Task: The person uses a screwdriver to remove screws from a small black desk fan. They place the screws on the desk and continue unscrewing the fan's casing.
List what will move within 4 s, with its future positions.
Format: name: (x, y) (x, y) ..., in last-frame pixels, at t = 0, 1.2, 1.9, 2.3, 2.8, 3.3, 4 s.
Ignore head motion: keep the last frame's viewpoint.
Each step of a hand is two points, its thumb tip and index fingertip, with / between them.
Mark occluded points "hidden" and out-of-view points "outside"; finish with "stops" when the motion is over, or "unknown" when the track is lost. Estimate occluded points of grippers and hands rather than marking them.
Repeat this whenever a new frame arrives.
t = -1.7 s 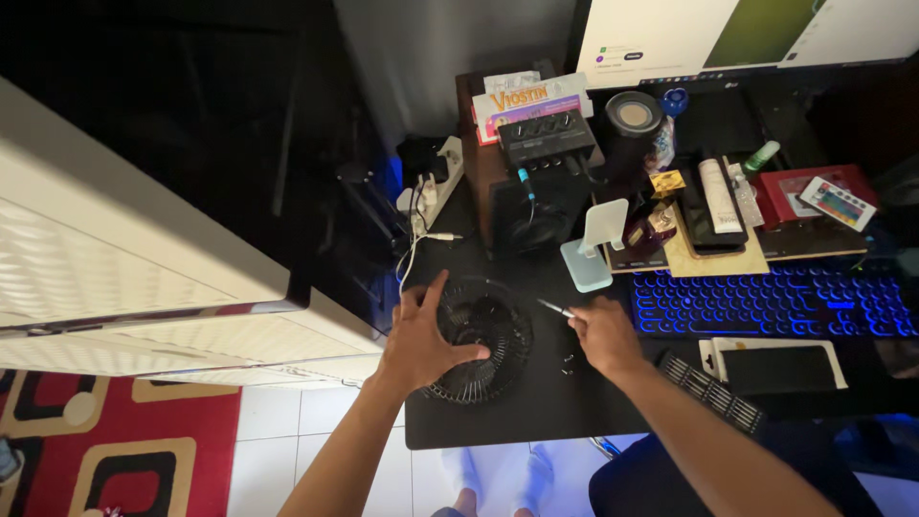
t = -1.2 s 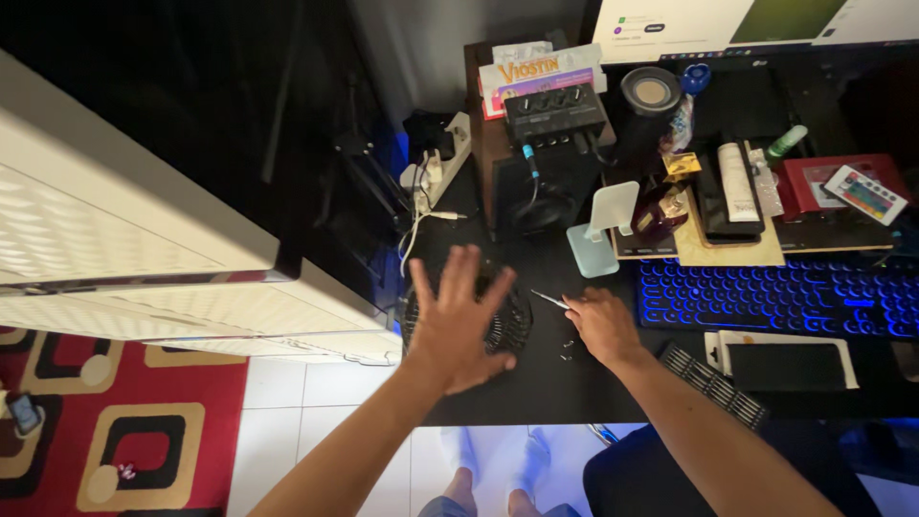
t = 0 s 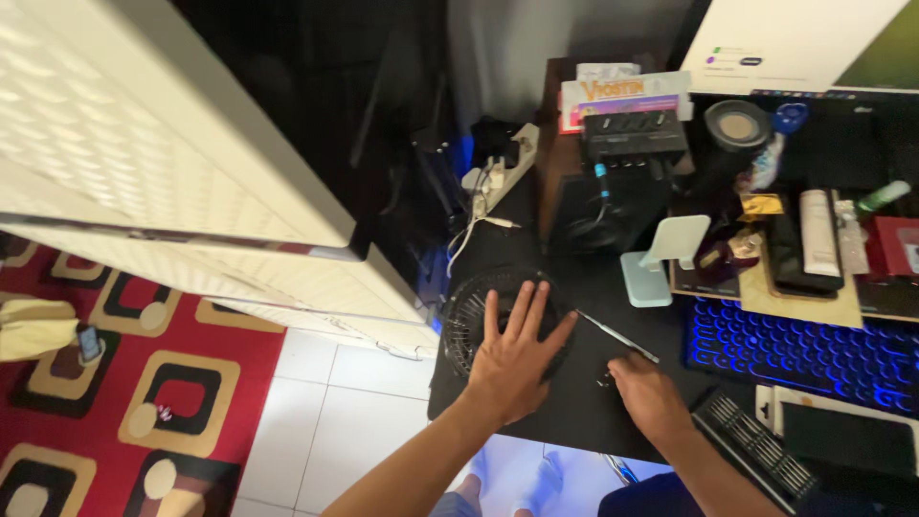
left hand: (549, 384)/(577, 311) (542, 422)/(545, 412) (520, 390)/(521, 394) (504, 393)/(507, 389) (491, 385)/(495, 378) (492, 379)/(496, 377) (506, 383)/(513, 385)
right hand: (615, 372)/(615, 368) (601, 377)/(600, 368) (576, 362)/(580, 350) (550, 384)/(549, 373) (549, 386)/(546, 380) (539, 382)/(543, 378) (617, 381)/(617, 373)

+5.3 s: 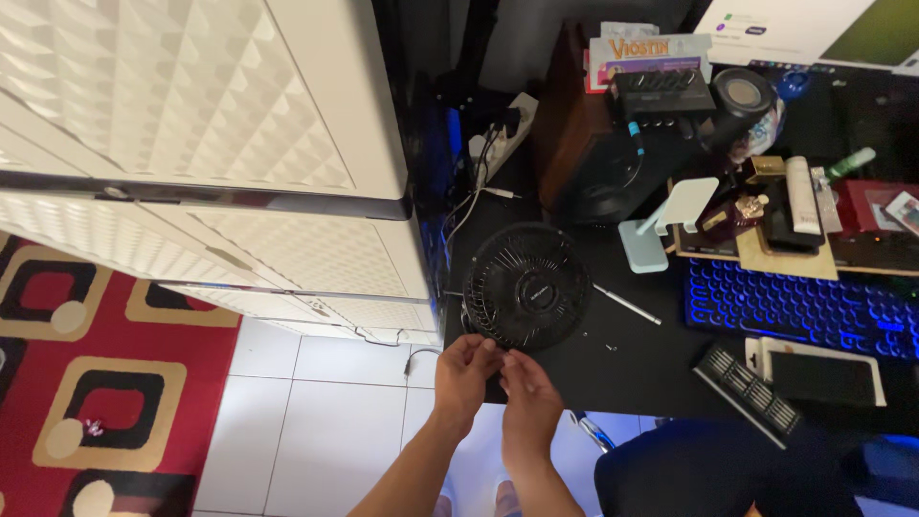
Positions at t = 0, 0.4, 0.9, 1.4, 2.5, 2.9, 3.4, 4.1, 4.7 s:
right hand: (510, 362)/(507, 352) (502, 355)/(498, 347) (499, 355)/(498, 348) (501, 355)/(501, 351) (505, 355)/(505, 362) (607, 368)/(612, 360) (623, 352)/(623, 342) (582, 337)/(586, 338) (498, 353)/(495, 361)

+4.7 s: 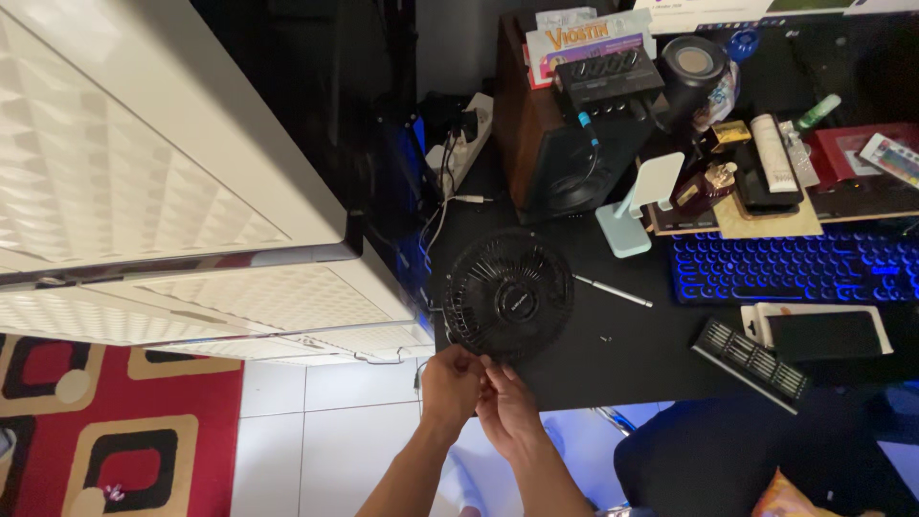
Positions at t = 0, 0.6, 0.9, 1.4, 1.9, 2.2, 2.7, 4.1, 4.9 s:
slim silver screwdriver: (613, 290) (613, 290) (613, 290) (613, 290) (613, 290) (613, 290) (613, 290) (616, 294) (536, 386)
left hand: (485, 358)/(481, 369) (487, 357)/(481, 363) (487, 356)/(484, 364) (487, 353)/(488, 361) (492, 352)/(494, 360) (493, 355)/(498, 367) stops
right hand: (490, 360)/(488, 368) (492, 359)/(490, 369) (496, 363)/(491, 367) (491, 373)/(484, 365) (502, 370)/(493, 360) (515, 369)/(501, 366) (523, 361)/(512, 364) (613, 298)/(620, 281) (553, 409)/(554, 382)

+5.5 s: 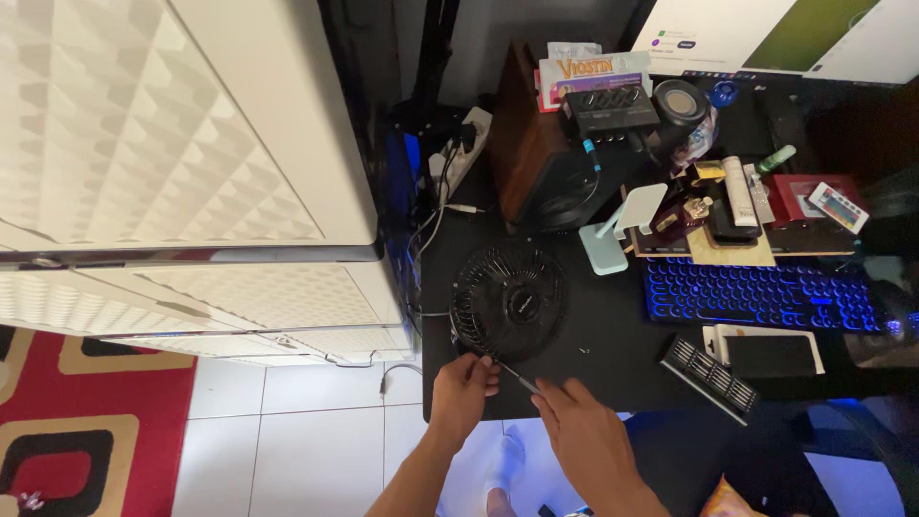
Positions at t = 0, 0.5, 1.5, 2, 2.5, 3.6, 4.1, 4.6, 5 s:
slim silver screwdriver: (528, 385) (522, 386) (513, 385) (500, 379) (495, 378) hidden (512, 372) stops
right hand: (536, 402)/(537, 382) (531, 404)/(534, 383) (512, 385)/(527, 387) (525, 389)/(524, 374) (505, 381)/(519, 381) (515, 384)/(517, 381) (524, 385)/(528, 381) (526, 389)/(523, 379) (526, 402)/(523, 394)

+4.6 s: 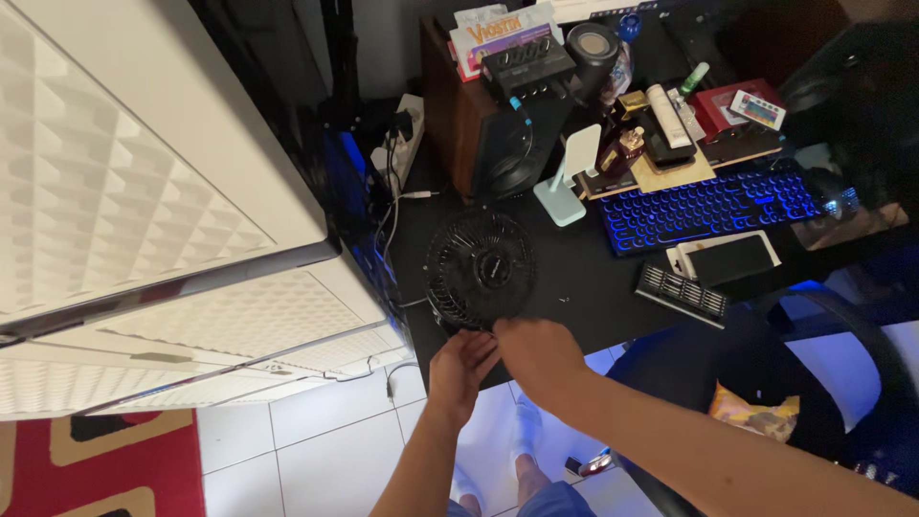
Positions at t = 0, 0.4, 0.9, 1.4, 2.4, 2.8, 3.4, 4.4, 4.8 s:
slim silver screwdriver: (492, 332) (496, 335) (497, 331) (501, 334) (499, 335) (483, 332) (490, 332) (574, 310) (590, 270)
left hand: (463, 335)/(478, 335) (471, 333)/(481, 335) (475, 335)/(482, 336) (474, 336)/(484, 338) (474, 336)/(480, 338) (469, 336)/(474, 336) (471, 339)/(475, 340) (483, 335)/(487, 340) (475, 332)/(478, 342)
right hand: (514, 350)/(509, 342) (518, 363)/(513, 356) (514, 353)/(517, 350) (509, 348)/(519, 350) (509, 348)/(521, 349) (510, 357)/(513, 357) (509, 351)/(512, 347) (580, 329)/(580, 337) (591, 285)/(590, 271)

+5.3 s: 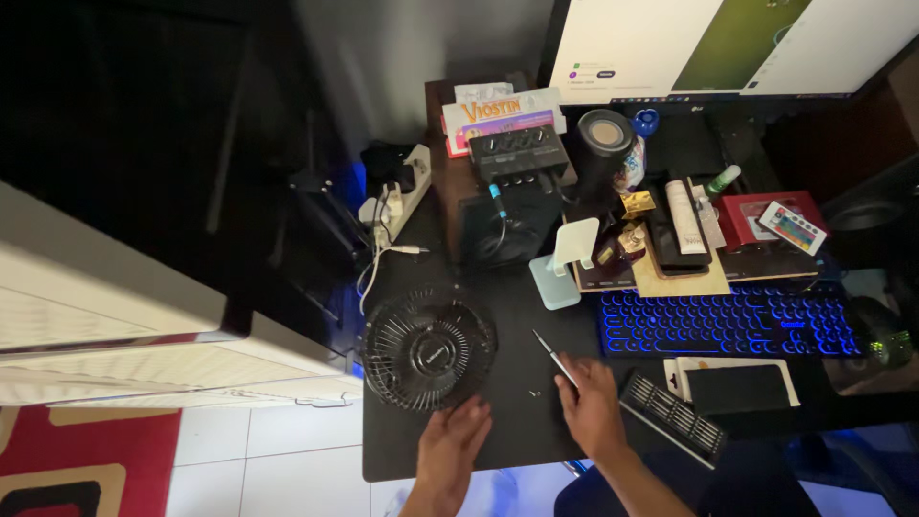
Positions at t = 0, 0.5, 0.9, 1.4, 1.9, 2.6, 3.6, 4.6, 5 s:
tiny silver screw: (534, 393) (530, 393) (528, 391) (487, 370) (486, 370) (483, 368) hidden hidden hidden
left hand: (471, 413)/(466, 400) (481, 382)/(486, 373) (480, 380)/(485, 372) (480, 379)/(486, 374) (482, 379)/(493, 372) (479, 378)/(487, 370) (479, 381)/(478, 380) stops
right hand: (558, 380)/(562, 359) (533, 398)/(536, 388) (533, 398)/(532, 390) (495, 370)/(497, 368) (491, 366)/(495, 367) (488, 366)/(488, 367) (532, 390)/(535, 388) (490, 370)/(480, 372) (491, 368)/(478, 368)

